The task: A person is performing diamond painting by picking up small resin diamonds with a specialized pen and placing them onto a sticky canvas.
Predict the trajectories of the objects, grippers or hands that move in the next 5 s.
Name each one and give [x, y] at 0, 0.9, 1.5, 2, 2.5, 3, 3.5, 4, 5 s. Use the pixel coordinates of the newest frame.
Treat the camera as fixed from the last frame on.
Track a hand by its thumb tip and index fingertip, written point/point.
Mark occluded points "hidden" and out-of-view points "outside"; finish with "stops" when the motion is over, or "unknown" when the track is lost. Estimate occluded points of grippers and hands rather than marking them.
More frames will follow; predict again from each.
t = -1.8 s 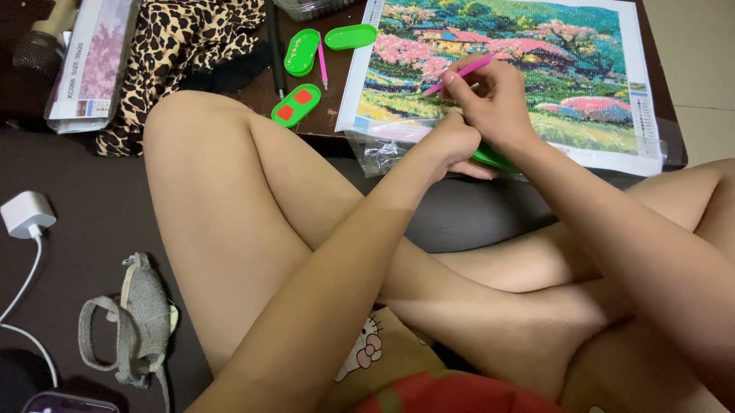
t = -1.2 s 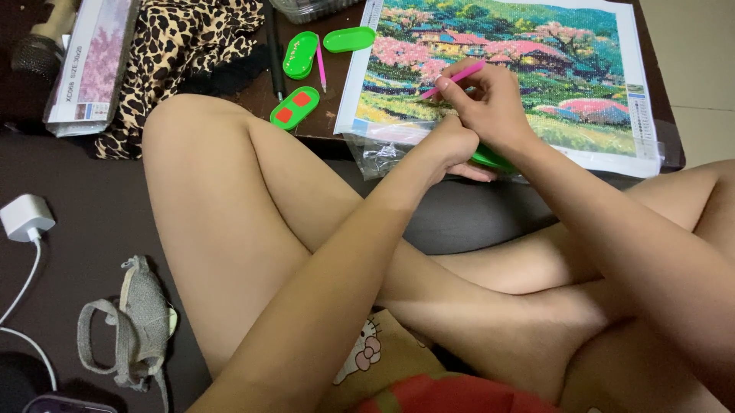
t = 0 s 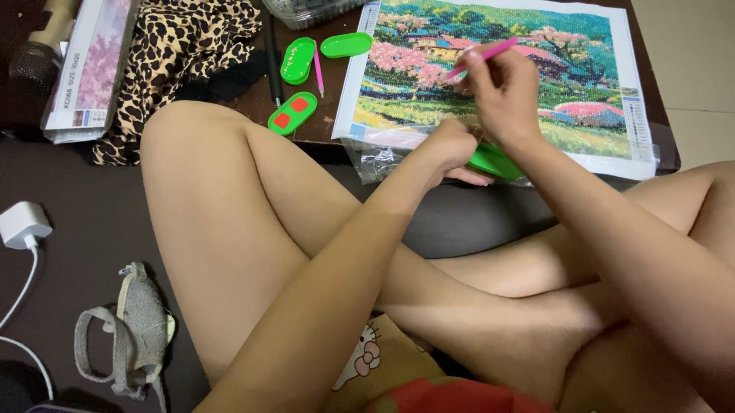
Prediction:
pink diamond painting pen: [479, 59] [468, 59] [433, 88] [431, 88] [435, 90] [503, 69] [589, 159] [569, 170] [603, 154]
green oval tray: [494, 162] [494, 165] [494, 166] [493, 166] [494, 167] [496, 168] [515, 179] [525, 180] [562, 162]
left hand: [478, 142]/[491, 149] [480, 136]/[486, 149] [478, 139]/[481, 136] [477, 140]/[482, 139] [481, 140]/[485, 139] [479, 134]/[484, 146] [498, 147]/[507, 159] [495, 142]/[493, 146] [469, 130]/[477, 152]
right hand: [468, 57]/[461, 56] [458, 60]/[448, 76] [423, 84]/[419, 93] [420, 83]/[420, 97] [424, 84]/[424, 101] [487, 65]/[473, 67] [523, 198]/[553, 144] [510, 214]/[538, 153] [540, 184]/[572, 140]

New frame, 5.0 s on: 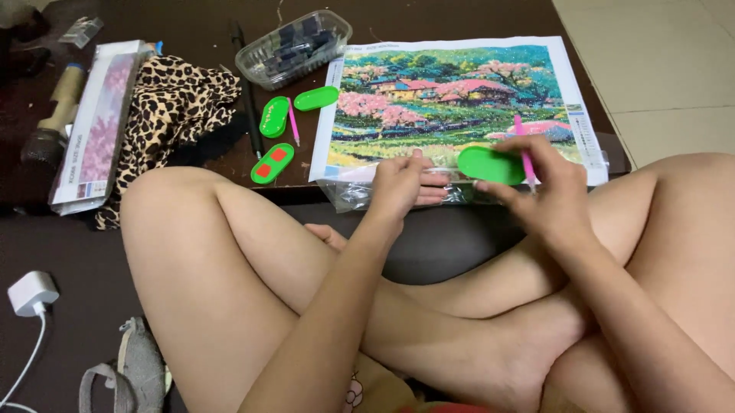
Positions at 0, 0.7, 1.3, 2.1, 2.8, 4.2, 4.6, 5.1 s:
pink diamond painting pen: [525, 154] [542, 148] [531, 165] [521, 161] [519, 167] [503, 160] [496, 165] [497, 158]
green oval tray: [493, 165] [506, 156] [492, 166] [486, 172] [488, 180] [444, 178] stops
left hand: [414, 149]/[428, 167] [433, 144]/[453, 167] [427, 145]/[447, 171] [425, 144]/[444, 170] [430, 150]/[447, 176] [438, 177]/[429, 177] stops
right hand: [480, 187]/[496, 145] [495, 177]/[517, 146] [478, 190]/[499, 150] [478, 195]/[497, 155] [483, 204]/[497, 171] [524, 158]/[510, 152] [496, 179]/[503, 158] [492, 164]/[492, 153]

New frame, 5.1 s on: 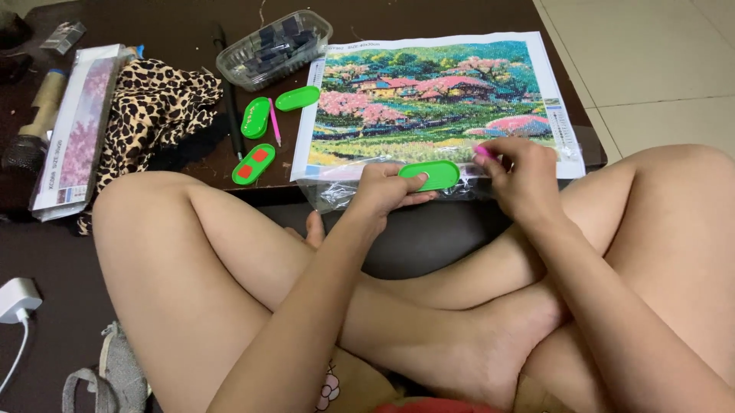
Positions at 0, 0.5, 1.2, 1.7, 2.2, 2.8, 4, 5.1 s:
pink diamond painting pen: [483, 154] [512, 121] [512, 148] [502, 156] [502, 156] [515, 145] [404, 107] [419, 97]
left hand: [420, 175]/[415, 175] [428, 182]/[425, 180] [428, 174]/[420, 174] [428, 174]/[419, 174] [428, 175]/[419, 173] [428, 174]/[419, 171] [411, 187]/[396, 177] [398, 184]/[384, 178]
right hand: [479, 160]/[479, 148] [519, 134]/[524, 102] [485, 153]/[481, 156] [473, 160]/[478, 165] [476, 159]/[480, 164] [490, 144]/[491, 151] [382, 112]/[385, 116] [396, 95]/[399, 100]

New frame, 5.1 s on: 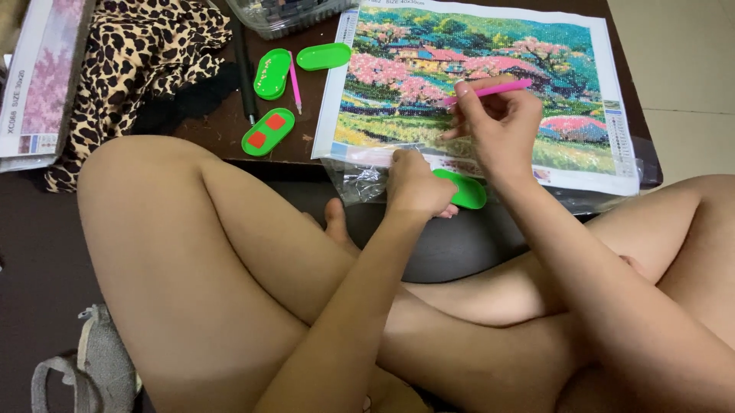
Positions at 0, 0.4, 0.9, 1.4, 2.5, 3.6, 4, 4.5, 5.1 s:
pink diamond painting pen: [487, 92] [476, 101] [426, 85] [447, 85] [424, 100] [421, 98] [418, 100] [418, 101] [432, 97]
green oval tray: [458, 189] [459, 189] [454, 194] [459, 190] [460, 201] stops
left hand: [437, 186]/[419, 175] [438, 184]/[421, 172] [448, 195]/[422, 173] [446, 195]/[413, 177] [447, 203]/[413, 177] [446, 195]/[415, 177] [446, 192]/[415, 177] [446, 194]/[415, 177] [449, 198]/[413, 176]
right hand: [460, 84]/[460, 91] [448, 91]/[448, 95] [411, 79]/[410, 84] [432, 78]/[430, 87] [412, 91]/[409, 102] [410, 92]/[407, 101] [407, 93]/[404, 102] [409, 91]/[405, 101] [423, 87]/[417, 98]

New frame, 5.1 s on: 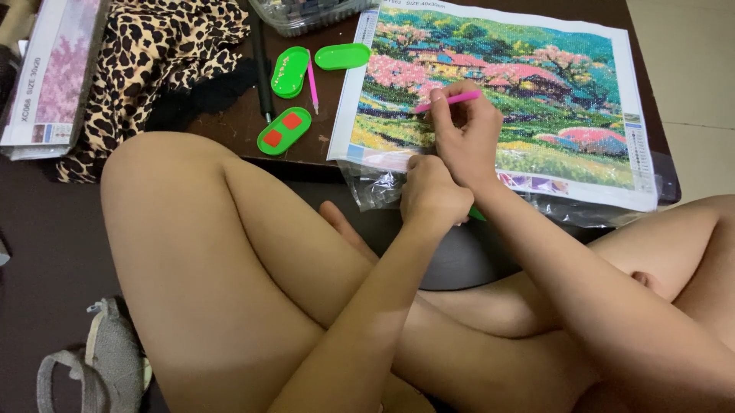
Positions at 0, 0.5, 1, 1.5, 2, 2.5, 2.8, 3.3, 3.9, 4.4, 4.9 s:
pink diamond painting pen: [447, 102] [437, 103] [432, 105] [471, 94] [542, 212] [590, 166] [567, 135] [559, 137] [535, 122] outside outside
green oval tray: [473, 210] [472, 210] [472, 209] [474, 201] [484, 214] [530, 162] [524, 137] [516, 142] [503, 146] [520, 169] [520, 169]
clear plastic container of diamond packets: [310, 11] [310, 11] [310, 11] [310, 11] [310, 11] [310, 11] [310, 11] [307, 7] [303, 23] [299, 14] [312, 30]
left hand: [459, 204]/[423, 181] [461, 208]/[422, 179] [460, 201]/[425, 181] [457, 204]/[431, 179] [489, 220]/[476, 194] [462, 191]/[442, 183] [298, 83]/[301, 80] [240, 35]/[246, 59] [240, 39]/[246, 59] [245, 32]/[251, 51] [227, 33]/[249, 50]
right hand: [439, 91]/[432, 103] [426, 95]/[420, 106] [419, 98]/[416, 107] [451, 89]/[442, 84] [495, 251]/[516, 192] [537, 198]/[569, 157] [527, 164]/[549, 132] [517, 154]/[540, 129] [507, 118]/[516, 104] outside outside

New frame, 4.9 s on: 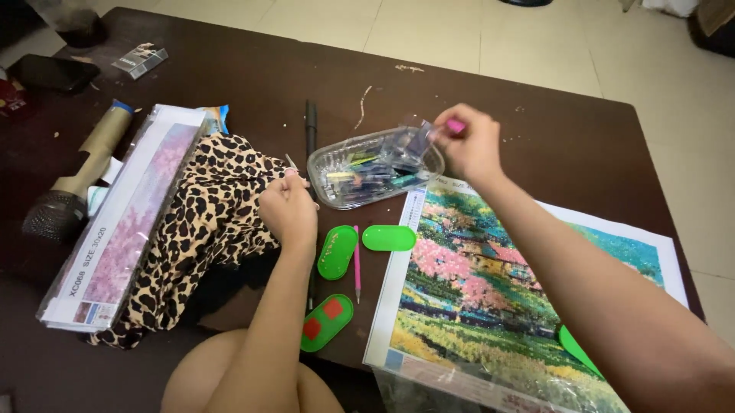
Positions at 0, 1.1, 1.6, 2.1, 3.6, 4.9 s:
pink diamond painting pen: [454, 127] [532, 208] outside outside outside [727, 392]
small packet of dark diamonds: [410, 147] [459, 234] [680, 391] outside [647, 342] [646, 356]
left hand: [290, 172]/[307, 186] [429, 212]/[428, 206] [676, 391]/[676, 363] outside [619, 339]/[596, 323] [603, 351]/[604, 332]
right hand: [436, 138]/[435, 122] [491, 231]/[499, 199] outside outside [681, 357]/[720, 361] [660, 378]/[709, 376]

